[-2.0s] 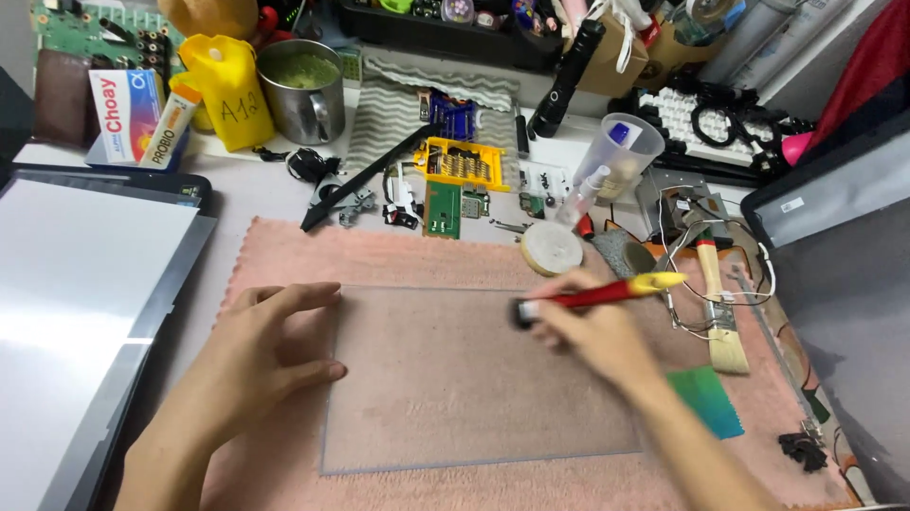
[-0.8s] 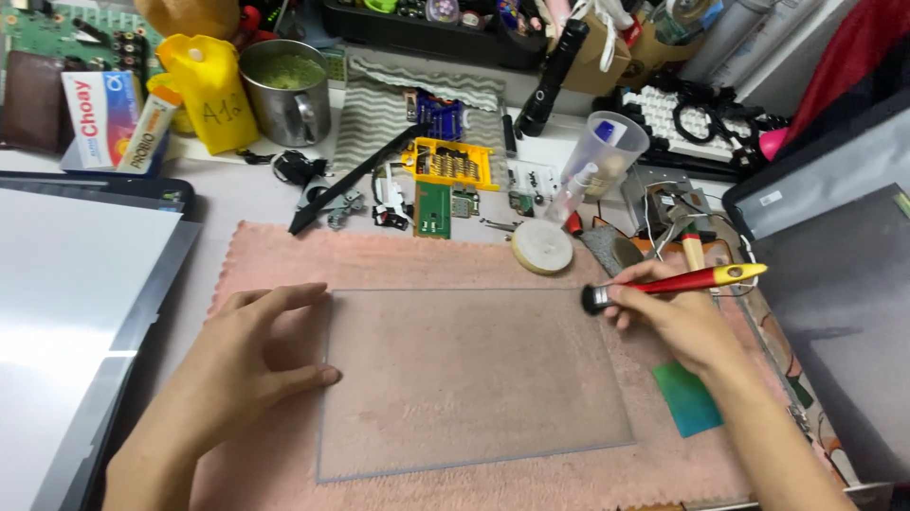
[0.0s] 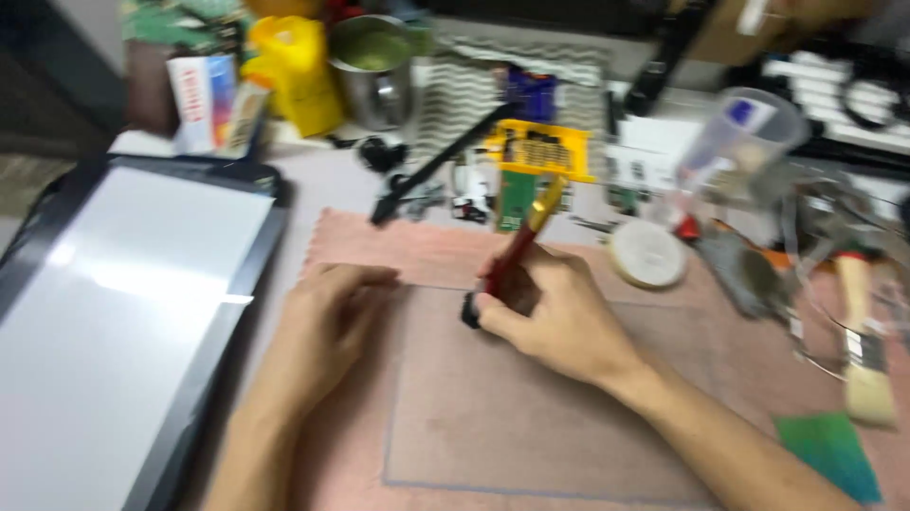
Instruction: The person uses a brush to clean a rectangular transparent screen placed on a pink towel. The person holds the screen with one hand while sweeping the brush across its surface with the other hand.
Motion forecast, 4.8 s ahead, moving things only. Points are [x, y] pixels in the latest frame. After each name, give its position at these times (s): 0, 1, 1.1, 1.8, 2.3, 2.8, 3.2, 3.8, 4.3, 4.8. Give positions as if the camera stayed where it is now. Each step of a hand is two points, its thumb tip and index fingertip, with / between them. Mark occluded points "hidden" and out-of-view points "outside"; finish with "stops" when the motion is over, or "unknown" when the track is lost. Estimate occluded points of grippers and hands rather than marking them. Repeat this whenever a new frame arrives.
red and yellow brush with black bristles: [512, 253] [456, 293] [471, 286] [479, 311] [474, 358] [471, 360] [461, 395] [503, 428] [495, 442] [529, 465]
left hand: [373, 303]/[396, 281] [381, 293]/[396, 286] [374, 304]/[395, 283] [387, 302]/[403, 283] [392, 302]/[408, 279] [396, 303]/[412, 287] [405, 313]/[412, 282] [404, 315]/[402, 309] [405, 315]/[408, 307] [408, 314]/[410, 307]
right hand: [476, 297]/[487, 277] [410, 319]/[411, 317] [430, 325]/[429, 321] [429, 340]/[437, 336] [417, 379]/[425, 381] [416, 371]/[426, 378] [407, 411]/[418, 409] [439, 426]/[439, 409] [426, 435]/[423, 420] [476, 446]/[470, 450]

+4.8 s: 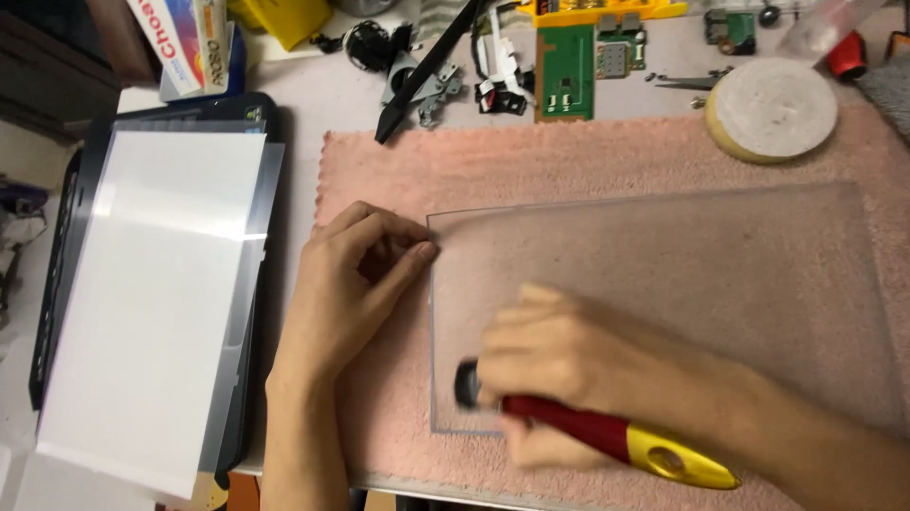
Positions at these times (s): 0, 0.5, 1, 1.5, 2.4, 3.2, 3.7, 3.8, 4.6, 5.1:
red and yellow brush with black bristles: [586, 426] [558, 424] [600, 396] [581, 331] [546, 332] [546, 284] [569, 259] [558, 284] [571, 340] [624, 353]
left hand: [430, 250]/[433, 242] [431, 251]/[432, 245] [429, 253]/[429, 214] [425, 255]/[428, 211] [428, 259]/[427, 219] [409, 246]/[422, 212] [414, 249]/[428, 211] [414, 252]/[430, 211] [420, 254]/[429, 214] [424, 253]/[439, 248]
right hand: [519, 403]/[509, 411] [471, 415]/[464, 406] [509, 413]/[499, 411] [484, 338]/[479, 321] [468, 333]/[439, 303] [473, 280]/[445, 249] [502, 250]/[483, 216] [496, 276]/[465, 229] [505, 327]/[472, 284] [544, 346]/[511, 316]

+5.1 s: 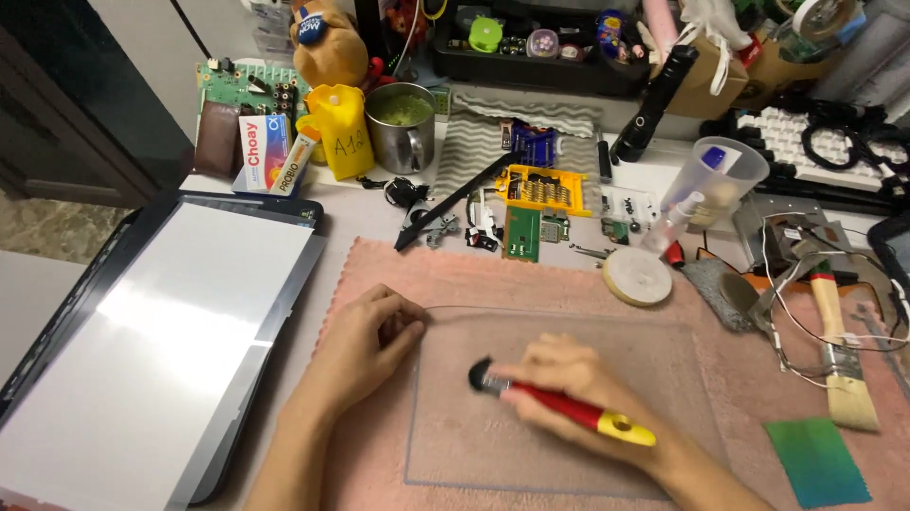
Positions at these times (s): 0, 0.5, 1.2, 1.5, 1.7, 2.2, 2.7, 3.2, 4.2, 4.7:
red and yellow brush with black bristles: [559, 403] [538, 410] [544, 425] [566, 444] [531, 484] [578, 495] [618, 489] [596, 426] [561, 371] [562, 352]
right hand: [506, 395]/[484, 374] [488, 404]/[471, 370] [491, 413]/[472, 389] [508, 434]/[488, 413] [476, 474]/[456, 449] [508, 489]/[482, 464] [555, 491]/[525, 457] [533, 423]/[515, 395] [507, 367]/[489, 340] [513, 347]/[498, 328]

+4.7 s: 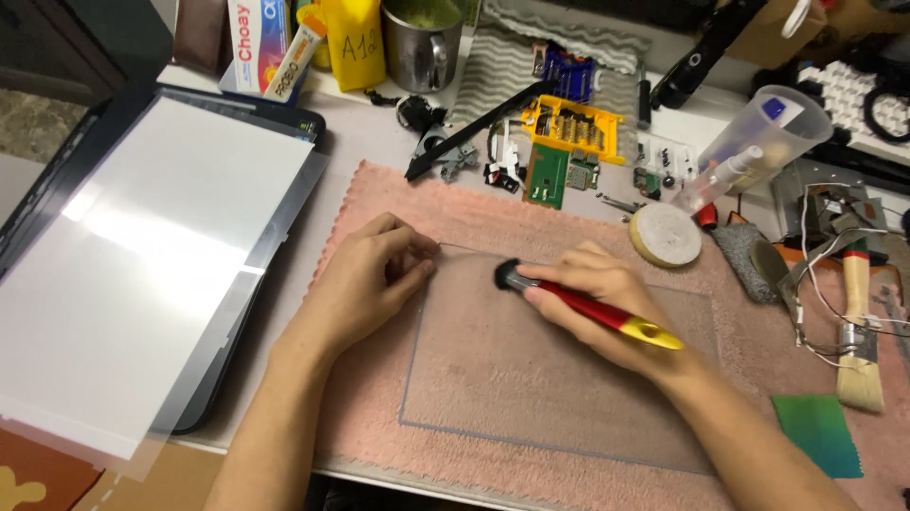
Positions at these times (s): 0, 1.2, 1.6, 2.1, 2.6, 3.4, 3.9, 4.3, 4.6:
red and yellow brush with black bristles: [586, 307] [592, 352] [588, 356] [605, 400] [667, 348] [649, 393] [618, 399] [622, 411] [668, 433]
right hand: [532, 297]/[518, 276] [538, 344]/[522, 319] [537, 345]/[521, 316] [543, 388]/[522, 366] [598, 323]/[576, 347] [601, 381]/[589, 378] [577, 394]/[559, 385] [584, 411]/[563, 397] [616, 430]/[602, 429]

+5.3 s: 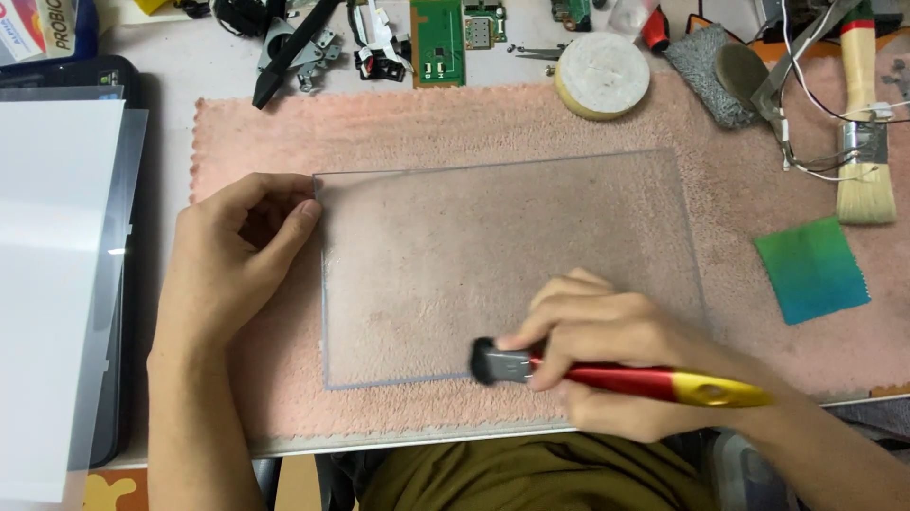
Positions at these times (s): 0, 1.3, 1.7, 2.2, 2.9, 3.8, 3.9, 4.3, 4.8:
red and yellow brush with black bristles: [616, 378] [620, 301] [614, 285] [585, 226] [563, 194] [587, 216] [568, 248] [578, 272] [597, 321]
right hand: [555, 384]/[544, 393] [555, 316]/[547, 316] [550, 302]/[540, 302] [521, 222]/[512, 227] [495, 200]/[479, 192] [517, 218]/[505, 202] [505, 252]/[491, 237] [514, 279]/[503, 250] [526, 318]/[515, 309]

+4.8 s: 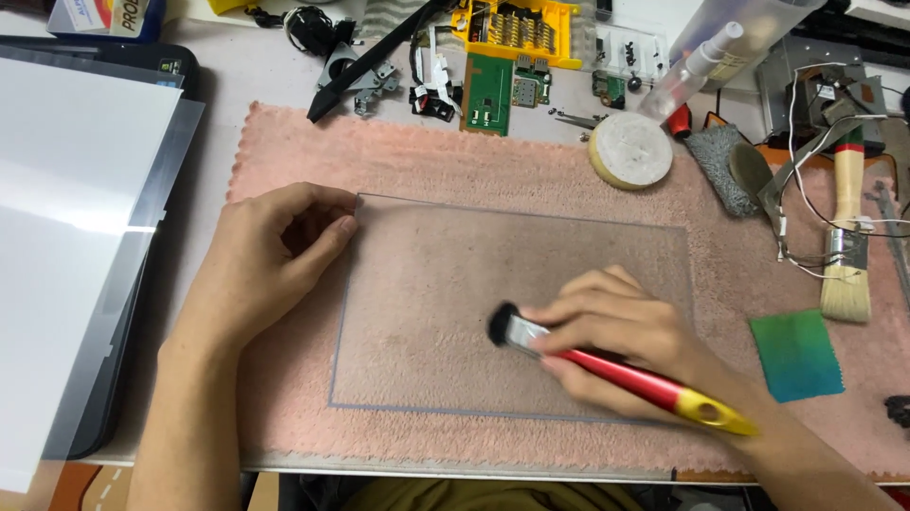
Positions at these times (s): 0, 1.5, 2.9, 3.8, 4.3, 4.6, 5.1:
red and yellow brush with black bristles: [617, 373] [686, 409] [639, 357] [616, 315] [629, 314] [628, 301] [646, 350]
right hand: [548, 360]/[539, 350] [597, 380]/[604, 384] [567, 329]/[569, 316] [548, 305]/[541, 278] [561, 305]/[549, 282] [566, 286]/[558, 263] [573, 320]/[568, 308]

